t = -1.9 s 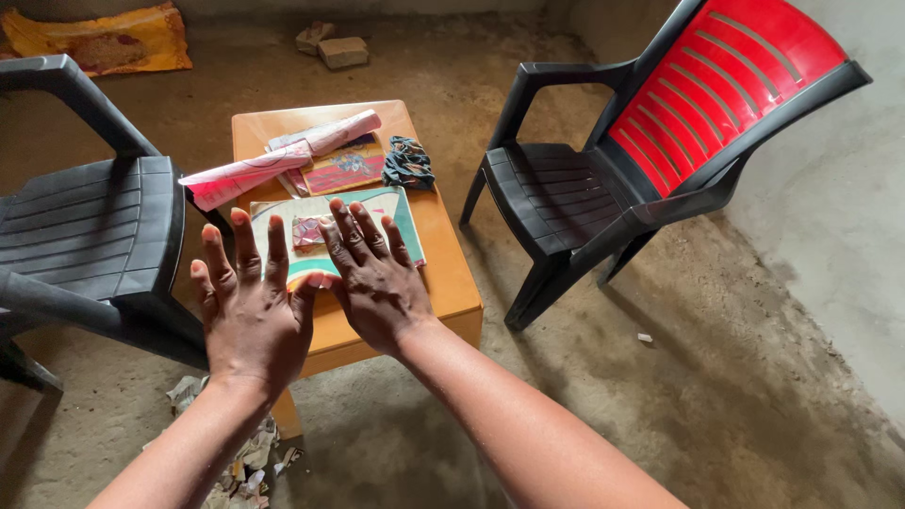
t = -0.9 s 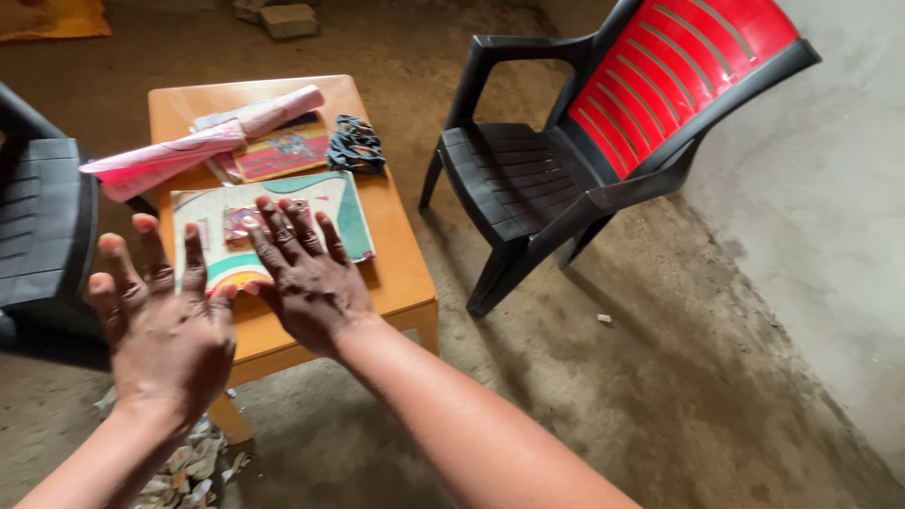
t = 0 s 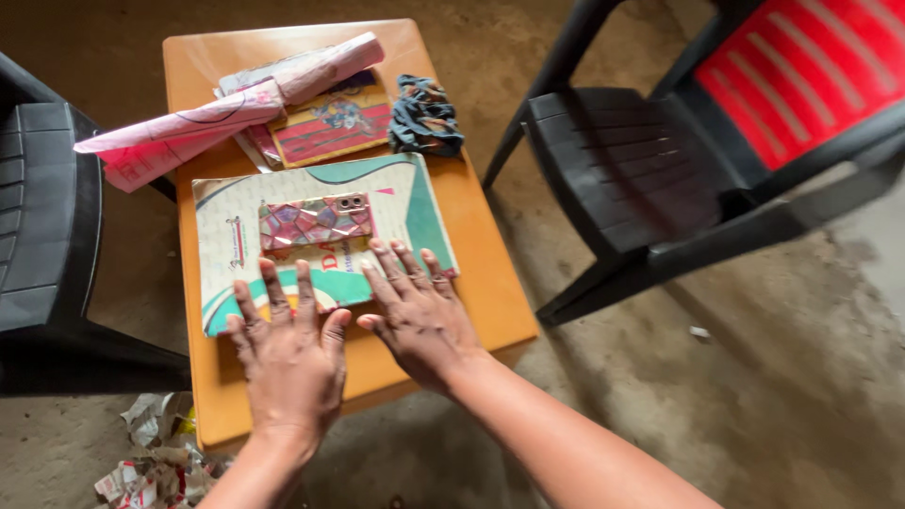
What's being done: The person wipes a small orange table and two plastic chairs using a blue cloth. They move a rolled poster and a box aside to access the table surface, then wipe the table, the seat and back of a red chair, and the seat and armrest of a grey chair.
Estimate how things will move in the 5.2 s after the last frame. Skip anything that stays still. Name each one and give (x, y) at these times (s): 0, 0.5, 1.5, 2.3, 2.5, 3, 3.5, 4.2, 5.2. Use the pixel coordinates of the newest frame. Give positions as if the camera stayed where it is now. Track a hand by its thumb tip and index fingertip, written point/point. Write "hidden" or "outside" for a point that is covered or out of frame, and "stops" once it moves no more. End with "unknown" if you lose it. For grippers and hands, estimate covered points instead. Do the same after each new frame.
blue patterned cloth: (424, 117) (424, 117) (437, 94) (407, 91) (376, 105) (405, 126) (393, 114) (371, 88) (367, 103)
rolled pink poster: (238, 112) (238, 112) (238, 112) (238, 112) (238, 112) (250, 134) (248, 131) (244, 99) (260, 88)
stack of colourful booklets: (318, 122) (318, 122) (318, 122) (318, 122) (318, 122) (335, 133) (335, 137) (312, 122) (318, 90)
left hand: (346, 316)/(302, 261) (357, 239)/(336, 198) (370, 244)/(353, 213) (342, 283)/(337, 259) (348, 268)/(344, 253) (324, 146)/(276, 88) (315, 141)/(274, 90) (283, 103)/(280, 64) (305, 142)/(274, 82)
right hand: (362, 319)/(367, 258) (369, 242)/(372, 204) (414, 149)/(424, 124) (408, 128)/(422, 128) (386, 115)/(384, 107) (355, 185)/(326, 123) (345, 183)/(316, 120) (322, 149)/(304, 103) (349, 162)/(341, 160)

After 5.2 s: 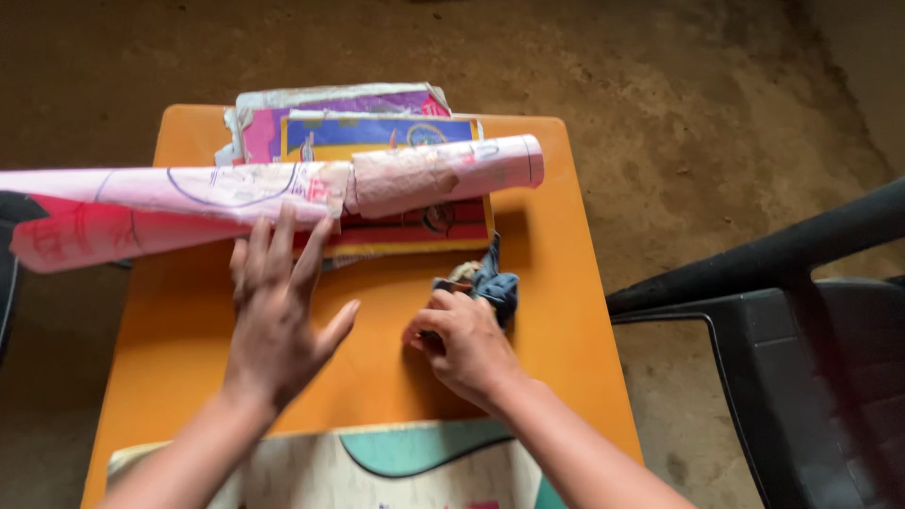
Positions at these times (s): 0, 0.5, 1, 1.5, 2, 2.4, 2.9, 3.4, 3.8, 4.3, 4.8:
blue patterned cloth: (484, 290) (494, 490) outside outside (483, 408) outside outside outside outside outside outside
white and teal register book: (353, 471) (353, 471) outside (365, 503) (352, 404) (362, 415) (367, 430) stops
phone in pink patterned case: outside outside outside outside (334, 411) (363, 391) stops
left hand: (357, 309)/(324, 222) (374, 508)/(362, 464) outside outside outside/(372, 458) outside/(374, 474) outside outside outside outside outside
right hand: (422, 343)/(411, 341) outside outside outside outside/(381, 479) outside outside outside outside outside outside

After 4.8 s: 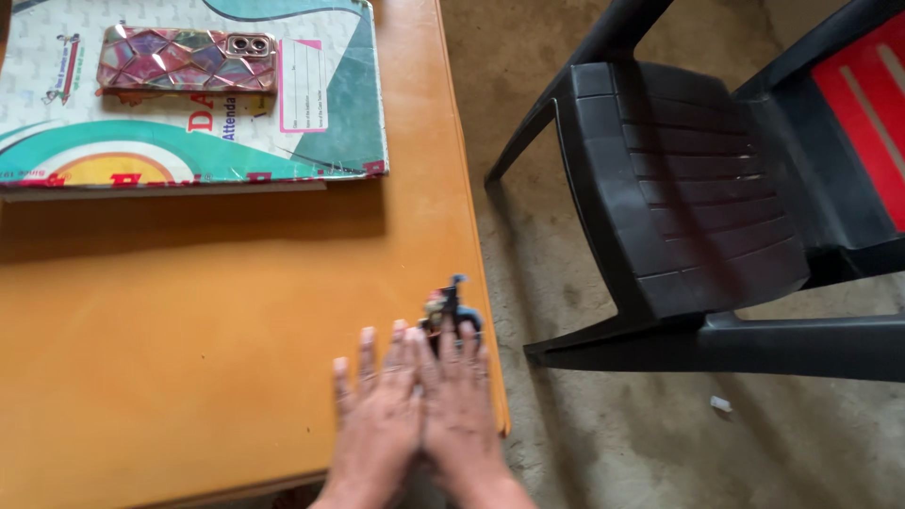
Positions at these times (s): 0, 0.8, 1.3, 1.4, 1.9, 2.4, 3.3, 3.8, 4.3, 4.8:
blue patterned cloth: (450, 317) (254, 342) (50, 363) (11, 372) (34, 401) (217, 383) (497, 386) (329, 394) (55, 423) (38, 370)
left hand: (418, 393)/(408, 335) (226, 437)/(205, 377) (14, 464)/outside outside outside (210, 482)/(176, 423) (403, 420)/(386, 357) (257, 422)/(232, 368) outside (6, 413)/outside
right hand: (410, 398)/(421, 331) (223, 438)/(214, 365) (20, 470)/outside outside outside (209, 481)/(192, 414) (516, 424)/(497, 374) (295, 439)/(299, 401) outside (9, 477)/outside

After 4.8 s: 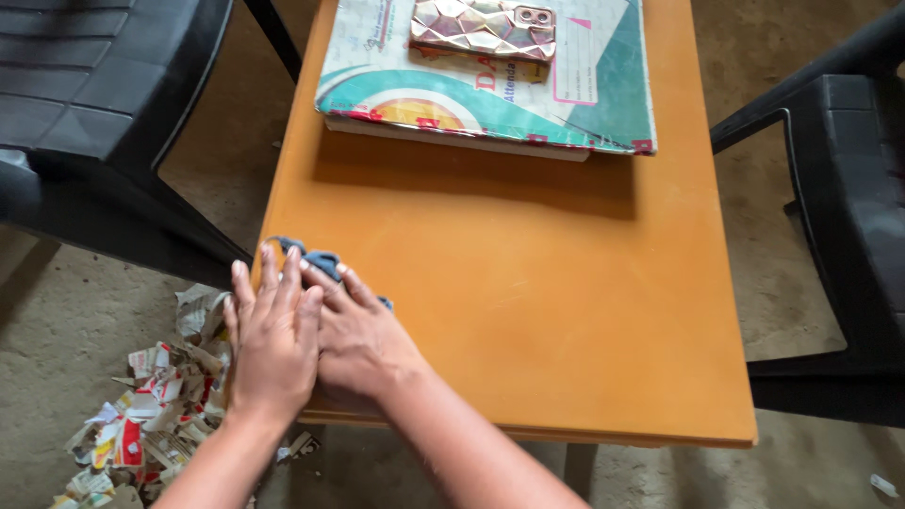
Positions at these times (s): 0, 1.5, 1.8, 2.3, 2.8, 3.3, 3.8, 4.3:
blue patterned cloth: (322, 269) (684, 303) (629, 253) (433, 208) (430, 241) (435, 255) (423, 211) (417, 225)
left hand: (314, 296)/(294, 253) (632, 316)/(608, 242) (421, 248)/(391, 205) (425, 244)/(405, 205) (436, 263)/(425, 227) (436, 263)/(420, 224) (433, 270)/(414, 226) (441, 277)/(416, 229)
right hand: (297, 353)/(276, 295) (668, 334)/(706, 268) (605, 272)/(659, 228) (412, 246)/(439, 192) (409, 296)/(415, 240) (422, 323)/(432, 263) (408, 280)/(414, 219) (392, 291)/(408, 224)

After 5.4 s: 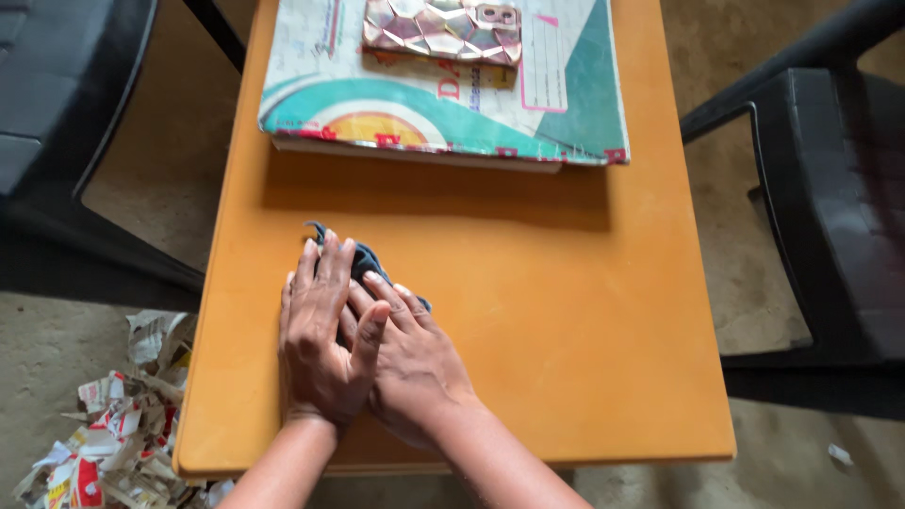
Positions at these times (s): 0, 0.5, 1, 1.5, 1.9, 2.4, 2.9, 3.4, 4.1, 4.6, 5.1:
blue patterned cloth: (361, 266) (322, 222) (526, 232) (407, 225) (318, 208) (248, 250) (267, 369) (449, 363) (640, 306) (641, 252) (704, 249)
left hand: (386, 305)/(344, 245) (395, 313)/(338, 238) (418, 319)/(384, 245) (368, 297)/(344, 247) (344, 305)/(320, 255) (223, 303)/(182, 272) (272, 459)/(261, 403) (464, 435)/(450, 377) (661, 368)/(636, 306) (655, 303)/(628, 250) (686, 266)/(703, 225)
right hand: (357, 363)/(337, 294) (330, 295)/(329, 229) (533, 265)/(550, 216) (371, 277)/(413, 213) (303, 263)/(305, 203) (255, 321)/(237, 273) (283, 475)/(270, 429) (469, 443)/(448, 401) (649, 376)/(627, 333) (637, 317)/(623, 279) (707, 281)/(699, 245)

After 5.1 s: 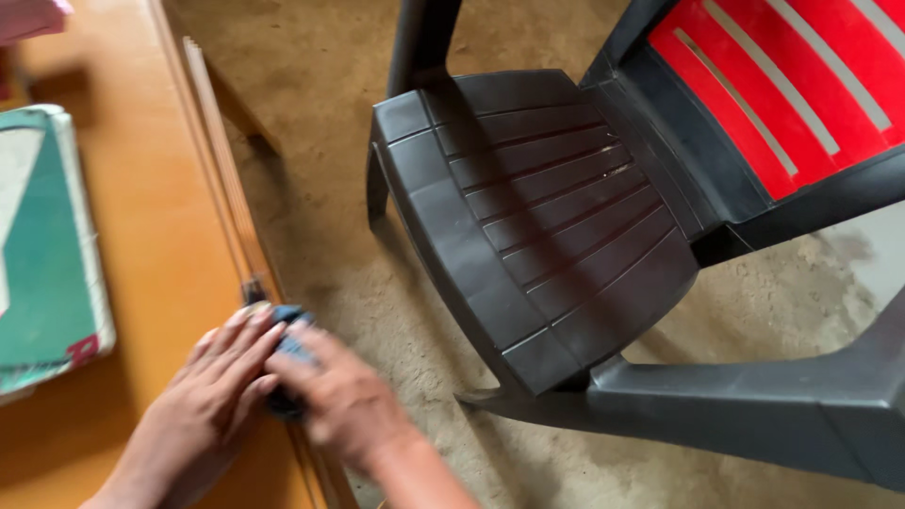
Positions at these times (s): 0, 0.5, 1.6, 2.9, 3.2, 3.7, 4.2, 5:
blue patterned cloth: (287, 346) (504, 220) (568, 142) (639, 126) (548, 58) (574, 98) (601, 113) (558, 66)
left hand: (269, 379)/(274, 320) (500, 257)/(508, 211) (558, 161)/(567, 133) (583, 114)/(576, 72) (578, 109)/(569, 70) (579, 103)/(563, 63) (590, 107)/(572, 64) (586, 101)/(568, 61)
right hand: (304, 382)/(268, 352) (506, 260)/(524, 214) (561, 160)/(586, 145) (631, 134)/(669, 134) (568, 75)/(565, 58) (561, 111)/(589, 94) (587, 131)/(606, 119) (570, 109)/(579, 75)

